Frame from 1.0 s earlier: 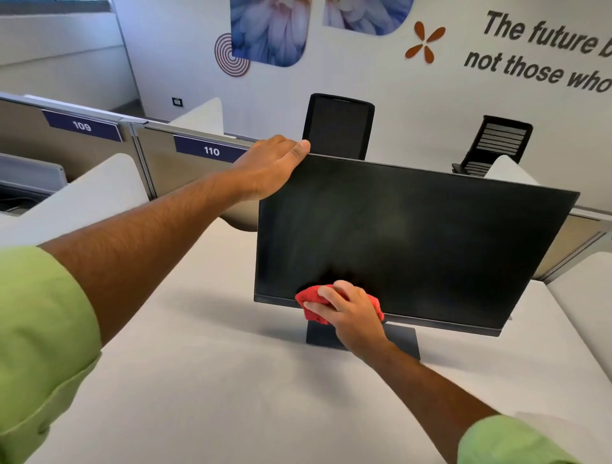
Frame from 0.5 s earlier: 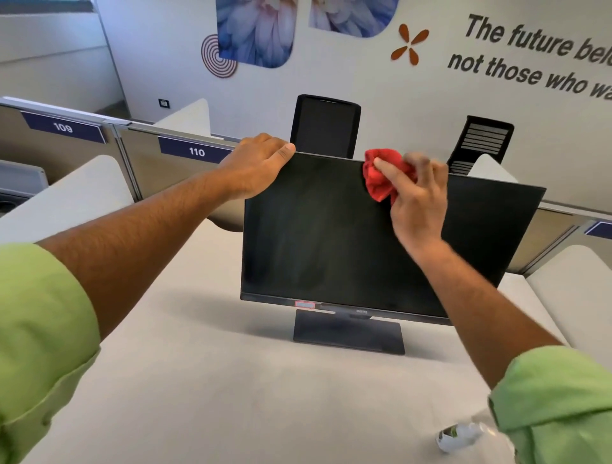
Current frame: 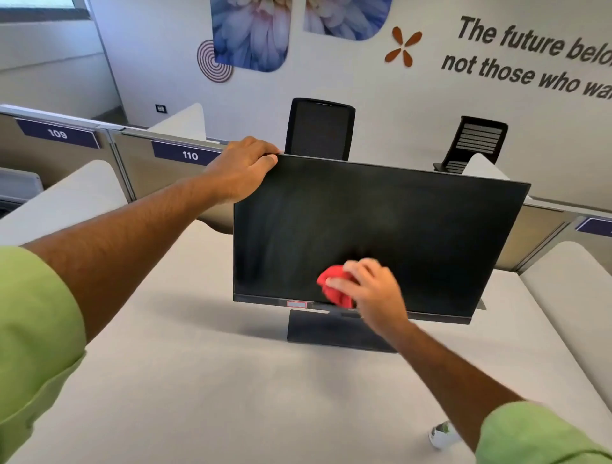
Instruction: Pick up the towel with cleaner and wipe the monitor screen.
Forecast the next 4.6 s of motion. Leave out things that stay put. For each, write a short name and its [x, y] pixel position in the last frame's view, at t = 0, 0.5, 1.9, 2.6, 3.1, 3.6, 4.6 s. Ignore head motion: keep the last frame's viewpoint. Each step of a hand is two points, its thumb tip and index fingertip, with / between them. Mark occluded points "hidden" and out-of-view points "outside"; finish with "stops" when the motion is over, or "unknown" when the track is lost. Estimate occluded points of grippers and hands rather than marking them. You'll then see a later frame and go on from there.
red towel: [338, 286] [386, 236] [455, 235] [421, 293] [481, 237] [397, 315] [406, 385]
left hand: [271, 156]/[276, 153] [271, 161]/[276, 153] [273, 162]/[278, 152] [273, 164]/[277, 153] [276, 164]/[279, 153] [274, 167]/[276, 155] [407, 350]/[396, 323]
right hand: [346, 283]/[333, 277] [390, 236]/[383, 226] [454, 239]/[450, 232] [418, 302]/[418, 293] [485, 249]/[477, 232] [402, 309]/[404, 297] [431, 344]/[399, 335]

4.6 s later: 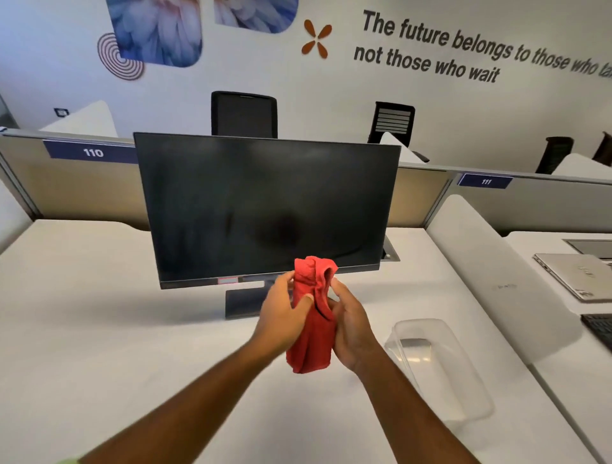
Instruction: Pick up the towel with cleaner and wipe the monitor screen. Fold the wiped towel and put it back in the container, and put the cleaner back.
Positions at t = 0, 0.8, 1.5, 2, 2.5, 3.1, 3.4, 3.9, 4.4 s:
red towel: [312, 316] [454, 356] [453, 363] [424, 372] [423, 374] [435, 372] stops
small white cleaner spray bottle: [370, 357] [370, 357] [370, 357] [370, 357] [370, 357] [367, 356] [371, 351] [443, 328] [438, 344]
left hand: [313, 290]/[304, 272] [423, 324]/[429, 324] [425, 351]/[416, 341] [423, 379]/[407, 349] [427, 382]/[409, 350] [421, 392]/[412, 381] [421, 390]/[405, 386] [426, 390]/[410, 385] [425, 391]/[413, 385]
right hand: [334, 282]/[311, 283] [450, 336]/[455, 306] [450, 347]/[447, 337] [416, 355]/[419, 340] [411, 369]/[410, 343] [367, 354]/[368, 338] [375, 338]/[378, 331] [452, 319]/[456, 315] [447, 332]/[448, 331]

